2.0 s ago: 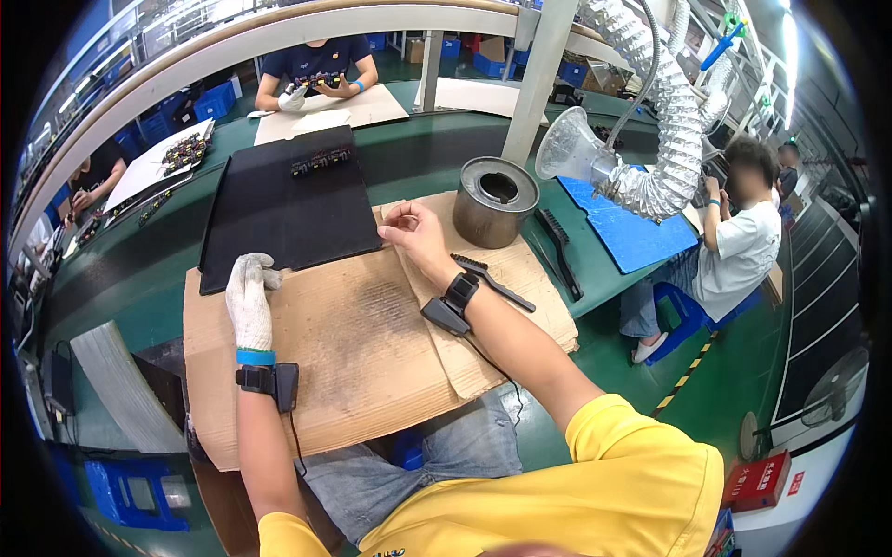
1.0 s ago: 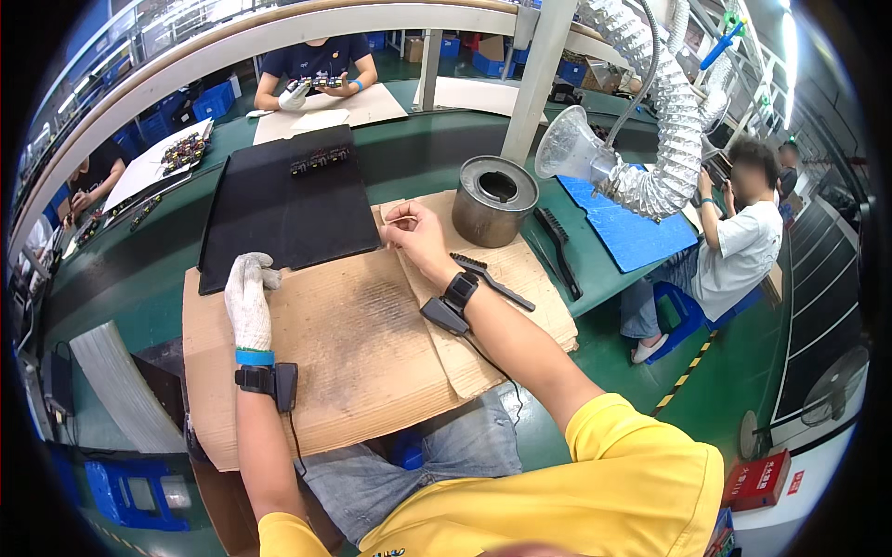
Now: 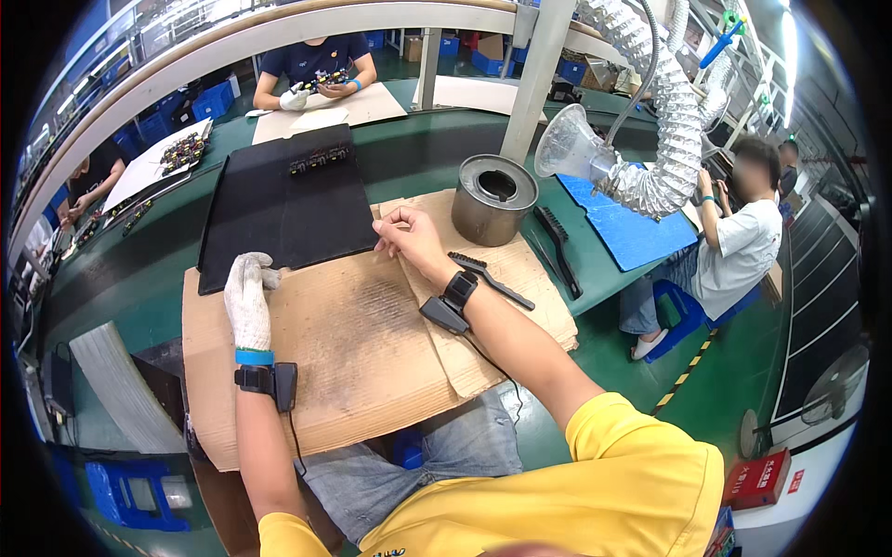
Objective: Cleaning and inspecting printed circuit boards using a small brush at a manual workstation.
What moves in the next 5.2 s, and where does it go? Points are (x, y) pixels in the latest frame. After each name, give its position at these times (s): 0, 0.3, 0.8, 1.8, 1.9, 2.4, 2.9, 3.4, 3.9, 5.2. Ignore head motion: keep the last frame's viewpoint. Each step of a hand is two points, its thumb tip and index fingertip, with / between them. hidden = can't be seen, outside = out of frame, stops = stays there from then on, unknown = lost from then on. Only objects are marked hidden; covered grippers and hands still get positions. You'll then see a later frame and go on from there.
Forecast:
left hand: (252, 259)/(267, 263) (250, 260)/(265, 264) (256, 261)/(270, 266) (258, 252)/(274, 254) (257, 254)/(272, 257) (267, 253)/(283, 257) (286, 264)/(299, 271) (301, 271)/(312, 277) (325, 239)/(336, 248) (337, 256)/(342, 265)
right hand: (374, 225)/(381, 221) (371, 220)/(382, 226) (355, 321)/(354, 298) outside outside outside (352, 203)/(358, 212) (357, 218)/(364, 230) (364, 217)/(368, 226) (384, 200)/(386, 203)

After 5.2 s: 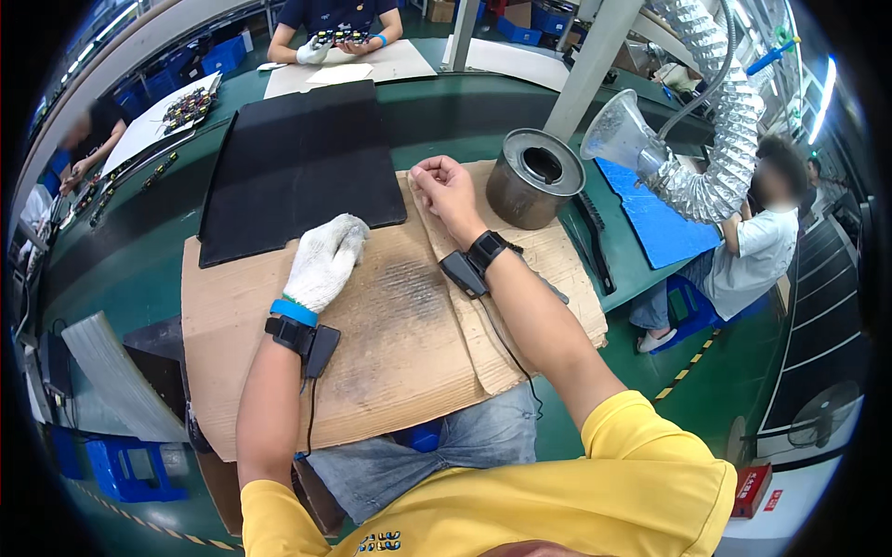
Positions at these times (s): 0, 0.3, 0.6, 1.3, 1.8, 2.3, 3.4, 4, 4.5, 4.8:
right hand: (413, 168)/(415, 171) (408, 173)/(414, 174) (406, 174)/(413, 175) (409, 167)/(415, 174) (416, 170)/(418, 171) (418, 177)/(414, 175) (418, 183)/(409, 189) (422, 182)/(413, 181) (424, 189)/(416, 187) (425, 187)/(418, 186)

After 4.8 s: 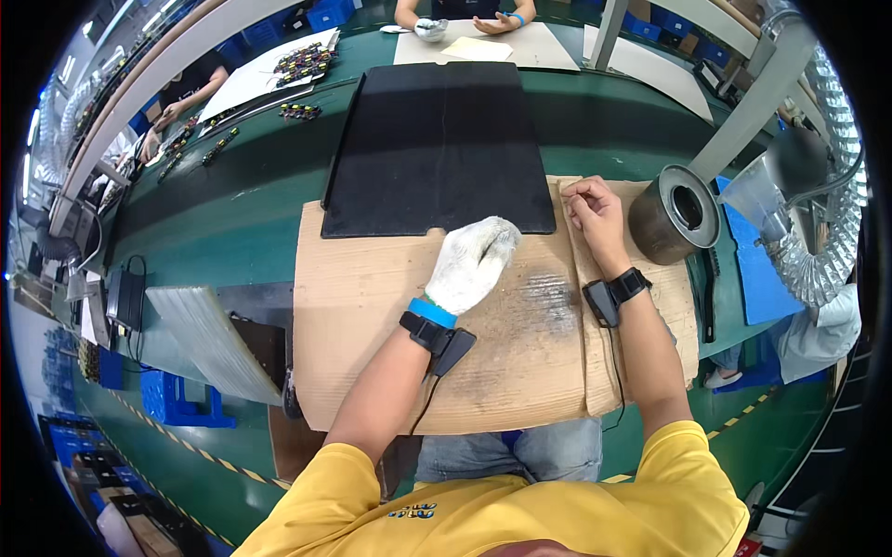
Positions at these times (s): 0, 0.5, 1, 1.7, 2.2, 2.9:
left hand: (502, 239)/(511, 240) (498, 232)/(505, 236) (501, 230)/(508, 236) (520, 230)/(524, 237) stops
right hand: (570, 196)/(564, 195) (559, 195)/(555, 196) (548, 196)/(544, 197) stops

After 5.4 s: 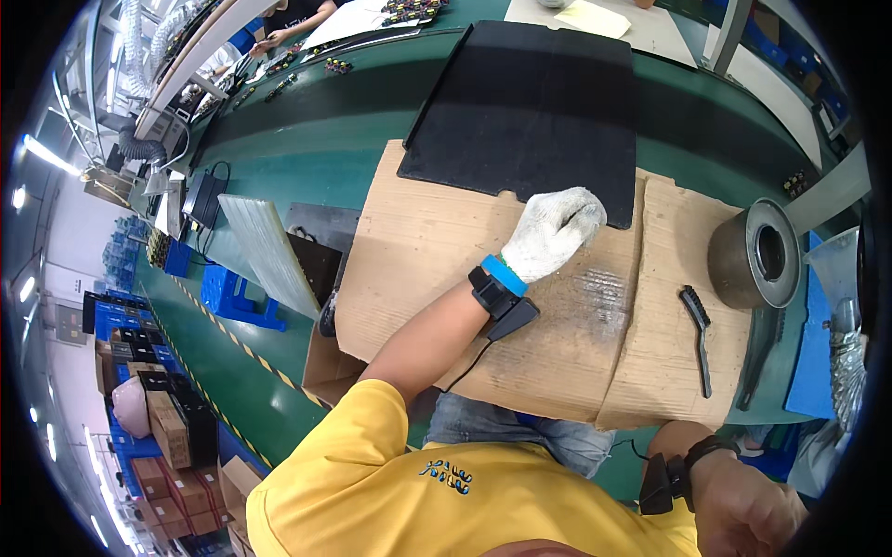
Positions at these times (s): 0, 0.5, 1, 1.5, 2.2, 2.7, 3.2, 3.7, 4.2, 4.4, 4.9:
left hand: (594, 214)/(598, 222) (593, 212)/(599, 219) (595, 210)/(600, 220) (590, 207)/(595, 220) (588, 211)/(594, 222) (588, 209)/(591, 222) (586, 210)/(590, 223) (587, 204)/(591, 215) (580, 189)/(585, 199) (576, 184)/(581, 193) (568, 178)/(573, 187)

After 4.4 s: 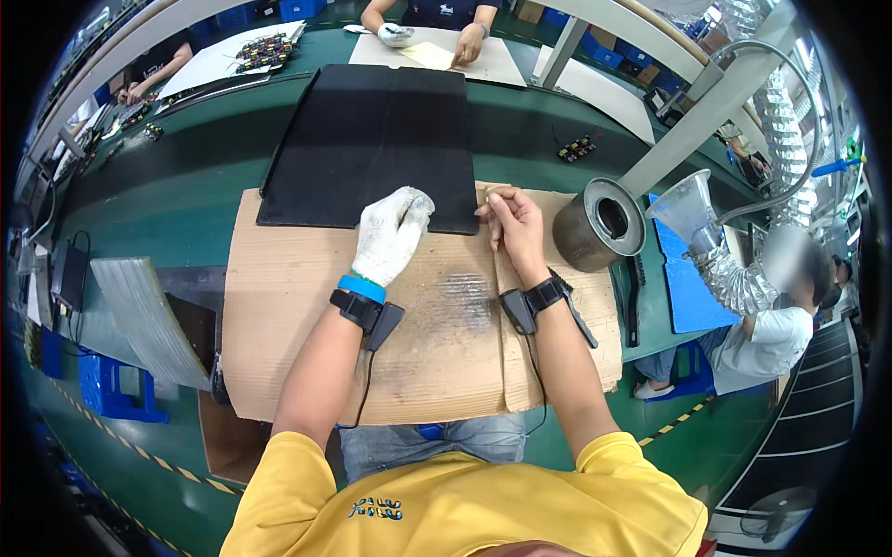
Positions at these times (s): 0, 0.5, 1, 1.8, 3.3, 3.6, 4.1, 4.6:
small black brush: (573, 309) (573, 309) (573, 309) hidden (626, 238) (611, 205) (641, 204) (636, 233)
narrow circuit board with wires: (577, 149) (577, 149) (553, 144) (506, 241) (439, 357) (435, 369) (431, 379) (434, 385)
left hand: (421, 205)/(427, 212) (413, 201)/(418, 208) (415, 202)/(418, 208) (443, 213)/(451, 190) (414, 351)/(412, 312) (417, 353)/(414, 317) (413, 356)/(409, 320) (409, 370)/(407, 326)
right hand: (487, 199)/(483, 203) (475, 203)/(472, 196) (507, 142)/(548, 130) (574, 242)/(562, 224) (638, 242)/(639, 231) (620, 207)/(619, 203) (654, 208)/(651, 202) (646, 244)/(646, 234)

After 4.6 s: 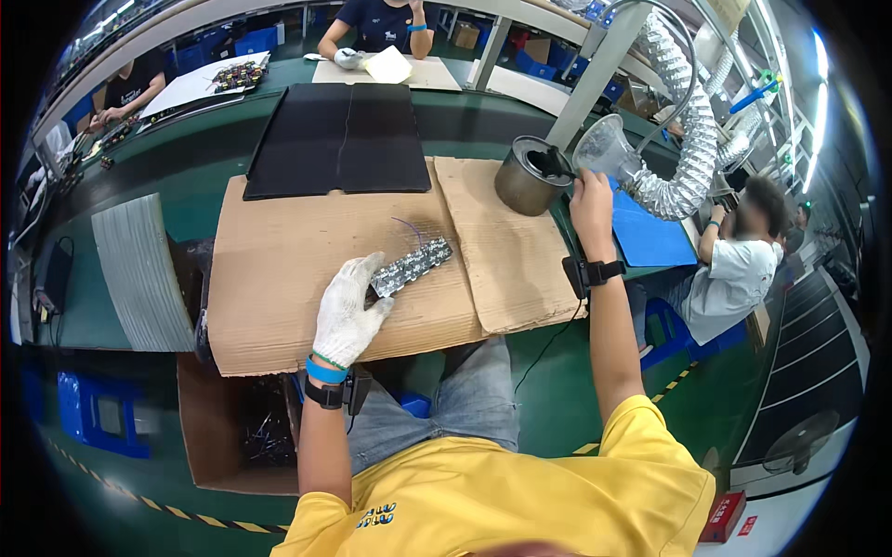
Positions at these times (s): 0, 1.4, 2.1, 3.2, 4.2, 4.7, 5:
small black brush: (566, 171) (400, 287) (454, 243) (442, 242) (517, 221) (523, 234) (517, 213)
narrow circuit board with wires: (411, 266) (410, 268) (407, 271) (402, 274) (395, 258) (408, 161) (408, 174)
left hand: (387, 304)/(382, 259) (385, 308)/(367, 256) (385, 308)/(372, 261) (386, 308)/(371, 260) (367, 302)/(353, 252) (375, 190)/(374, 153) (372, 198)/(371, 162)
right hand: (577, 179)/(576, 173) (451, 324)/(422, 295) (485, 289)/(469, 259) (470, 297)/(451, 266) (518, 253)/(511, 233) (520, 256)/(522, 238) (480, 198)/(487, 174)

